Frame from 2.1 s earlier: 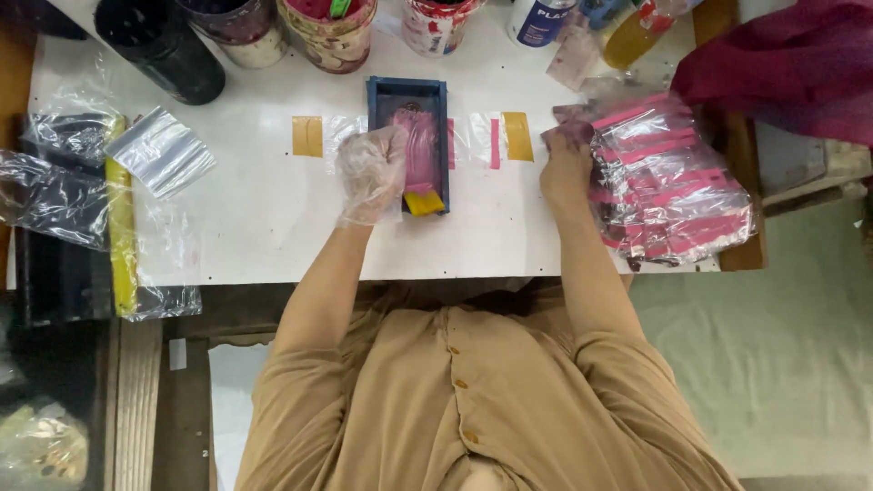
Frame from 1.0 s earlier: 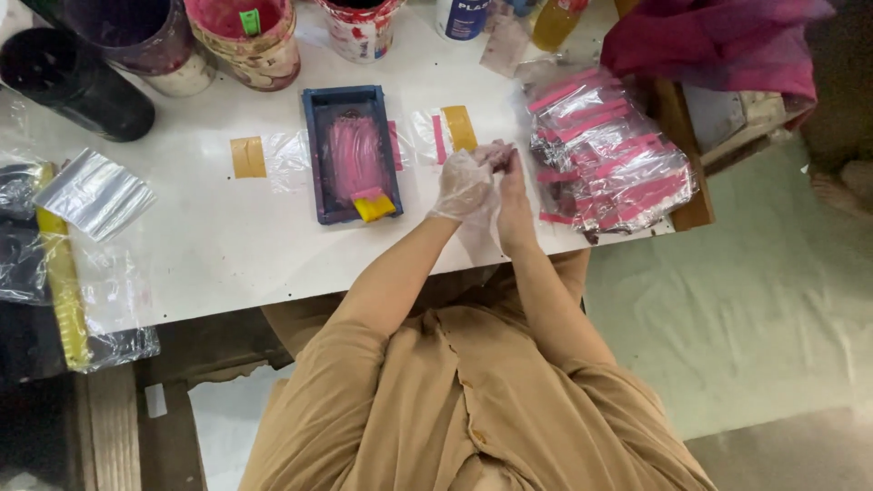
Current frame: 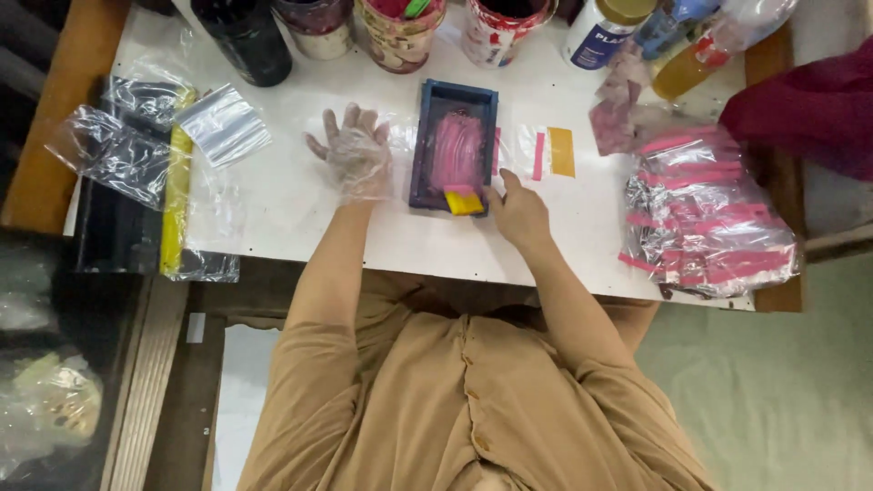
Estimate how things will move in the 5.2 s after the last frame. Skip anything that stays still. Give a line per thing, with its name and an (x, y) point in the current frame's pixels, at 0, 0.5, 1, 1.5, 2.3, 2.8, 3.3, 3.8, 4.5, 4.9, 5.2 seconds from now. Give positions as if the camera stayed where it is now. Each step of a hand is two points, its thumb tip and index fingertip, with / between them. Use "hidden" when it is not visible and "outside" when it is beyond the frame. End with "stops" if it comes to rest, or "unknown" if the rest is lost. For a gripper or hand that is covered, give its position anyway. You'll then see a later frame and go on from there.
blue screen-printing frame: (454, 147) (455, 148) (452, 146) (450, 143) (451, 142) (452, 141) (453, 141) (537, 129) (412, 139) stops
yellow squeegee: (462, 200) (462, 200) (462, 200) (462, 200) (462, 200) (462, 200) (462, 200) (535, 185) (413, 190) stops
left hand: (381, 123)/(374, 113) (398, 127)/(366, 101) (390, 115)/(345, 94) (389, 115)/(345, 95) (388, 114)/(346, 95) (390, 114)/(346, 95) (391, 115)/(347, 97) (380, 111)/(345, 96) (377, 139)/(364, 145) (379, 153)/(365, 148) (379, 153)/(369, 148)
right hand: (488, 187)/(501, 171) (474, 189)/(491, 174) (470, 183)/(490, 165) (470, 181)/(484, 165) (473, 180)/(482, 165) (474, 182)/(483, 167) (473, 185)/(484, 166) (556, 179)/(567, 167) (437, 178)/(448, 160) (427, 180)/(440, 161) (428, 179)/(440, 162)

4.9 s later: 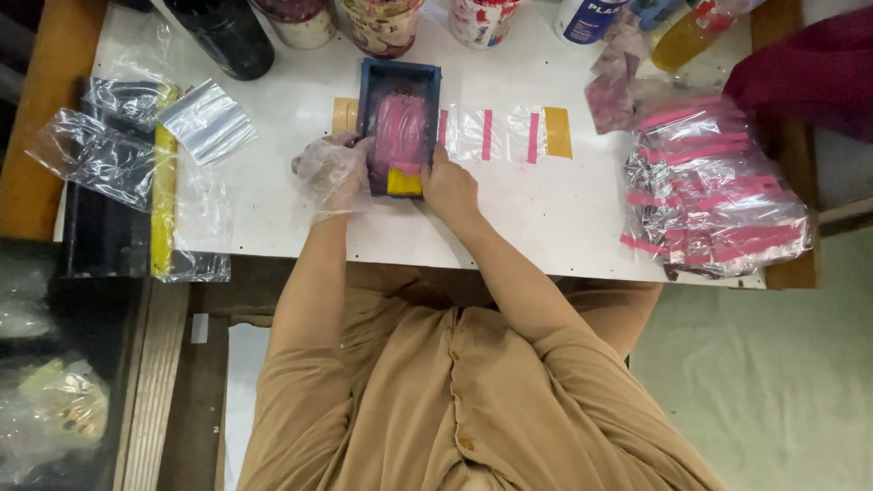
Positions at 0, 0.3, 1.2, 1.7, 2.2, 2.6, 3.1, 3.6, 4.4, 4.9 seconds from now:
yellow squeegee: (404, 180) (404, 180) (404, 180) (404, 180) (404, 180) (404, 180) (404, 180) (394, 181) (395, 145) (391, 113)
left hand: (367, 142)/(353, 138) (367, 142)/(357, 137) (362, 140)/(350, 135) (364, 144)/(355, 132) (364, 142)/(355, 132) (367, 143)/(357, 133) (360, 165)/(336, 105) (358, 169)/(359, 88) (360, 169)/(361, 87) (348, 153)/(359, 87)
right hand: (420, 168)/(433, 148) (421, 167)/(433, 149) (422, 209)/(432, 181) (424, 203)/(432, 177) (424, 200)/(433, 176) (423, 198)/(432, 175) (427, 187)/(429, 169) (399, 200)/(407, 189) (417, 144)/(415, 142) (413, 123)/(402, 120)

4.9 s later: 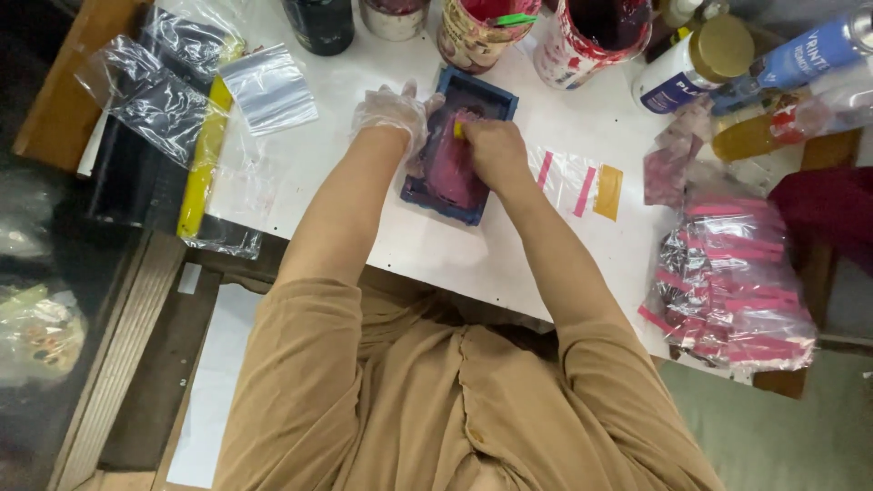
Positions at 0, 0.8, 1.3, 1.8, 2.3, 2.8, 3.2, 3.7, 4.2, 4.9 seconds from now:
yellow squeegee: (461, 128) (453, 117) (449, 152) (448, 180) (465, 115) (440, 191) (466, 118) (460, 116) (436, 185) (444, 186)
left hand: (413, 161)/(440, 96) (410, 146)/(441, 99) (414, 149)/(443, 100) (422, 178)/(438, 95) (419, 180)/(439, 95) (406, 173)/(438, 93) (416, 170)/(439, 94) (406, 150)/(443, 96) (414, 149)/(443, 97) (415, 138)/(444, 98)
right hand: (475, 141)/(464, 134) (465, 121)/(455, 120) (466, 160)/(459, 158) (460, 187)/(459, 189) (475, 117)/(473, 118) (459, 195)/(451, 194) (474, 121)/(474, 128) (468, 120)/(463, 121) (450, 186)/(448, 188) (460, 181)/(456, 184)

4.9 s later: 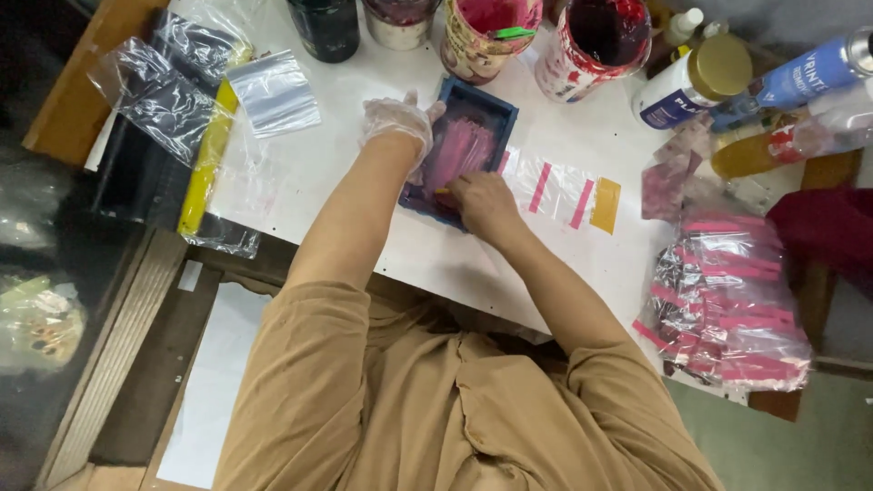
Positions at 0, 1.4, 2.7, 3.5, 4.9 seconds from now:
blue screen-printing frame: (458, 153) (458, 149) (461, 144) (350, 139) (325, 161)
yellow squeegee: (443, 191) (449, 206) (449, 206) (344, 206) hidden
left hand: (415, 143)/(445, 104) (419, 133)/(409, 147) (420, 132)/(405, 140) (316, 126)/(291, 142) (434, 104)/(422, 107)
right hand: (460, 187)/(456, 189) (488, 210)/(513, 183) (479, 208)/(509, 180) (483, 207)/(509, 182) (579, 197)/(587, 185)

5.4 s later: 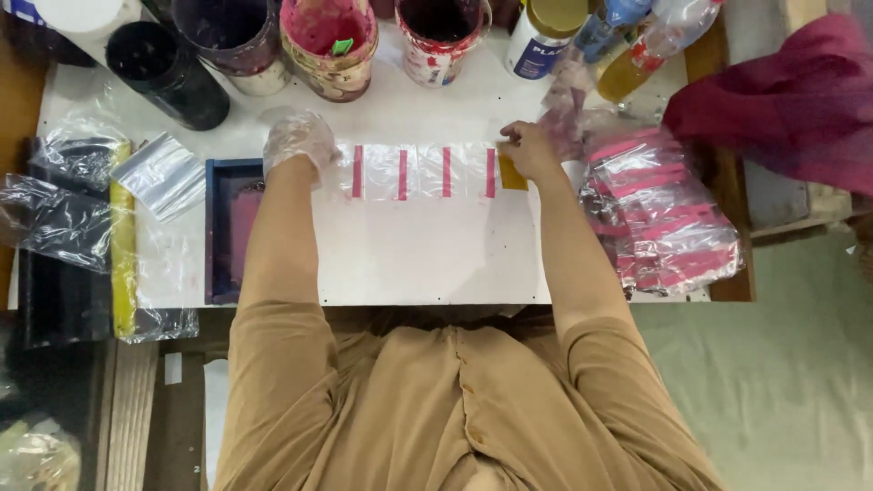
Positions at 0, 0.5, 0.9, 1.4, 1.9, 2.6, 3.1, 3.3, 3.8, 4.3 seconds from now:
clear plastic strip with pink stripes: (420, 172) (420, 171) (423, 163) (573, 192) (669, 201) (661, 195) hidden hidden hidden hidden
ink-stained rag: (562, 125) (562, 125) (562, 125) (562, 125) (562, 125) (562, 125) (562, 125) (562, 125) (552, 112) (508, 160)
left hand: (332, 150)/(321, 146) (317, 159)/(314, 130) (334, 132)/(327, 123) (532, 97)/(534, 98) (665, 104)/(665, 97) (551, 118)/(532, 98) (430, 152)/(421, 172) (402, 145)/(399, 172) (412, 147)/(410, 164) (431, 142)/(424, 134)
right hand: (503, 144)/(504, 131) (497, 141)/(500, 144) (508, 152)/(510, 156) (663, 240)/(667, 239) (745, 268)/(747, 270) (662, 212)/(678, 215) (499, 157)/(505, 149) (521, 105)/(535, 91) (560, 104)/(562, 94) (499, 159)/(499, 149)

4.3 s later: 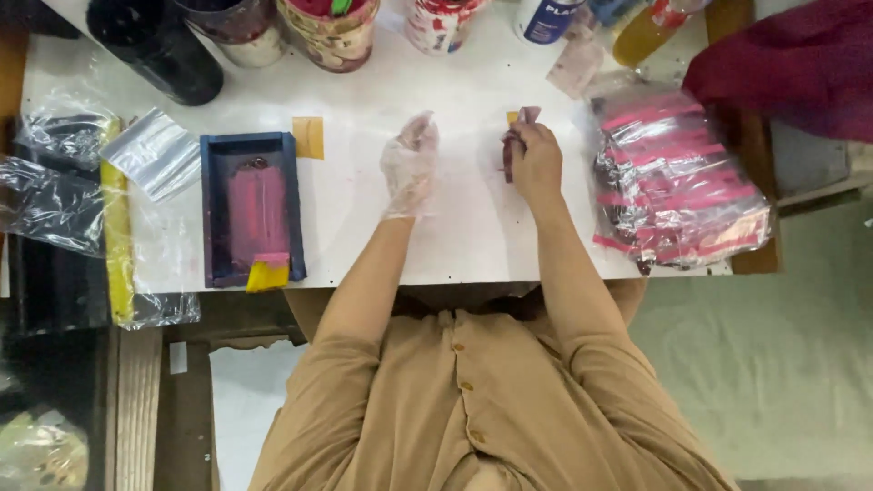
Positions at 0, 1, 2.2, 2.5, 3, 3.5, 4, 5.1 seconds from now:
ink-stained rag: (516, 142) (454, 142) (365, 219) (336, 139) (291, 106) (374, 187) (448, 155) (542, 178)
left hand: (435, 125)/(427, 117) (366, 123)/(364, 120) (299, 123)/(302, 129) (308, 127)/(314, 131) (293, 128)/(296, 133) (324, 122)/(329, 128) (385, 102)/(388, 102) (395, 86)/(402, 100)
right hand: (506, 140)/(506, 130) (423, 195)/(439, 147) (378, 278)/(363, 231) (340, 198)/(329, 153) (301, 156)/(283, 111) (373, 254)/(364, 198) (432, 223)/(430, 172) (498, 224)/(518, 176)

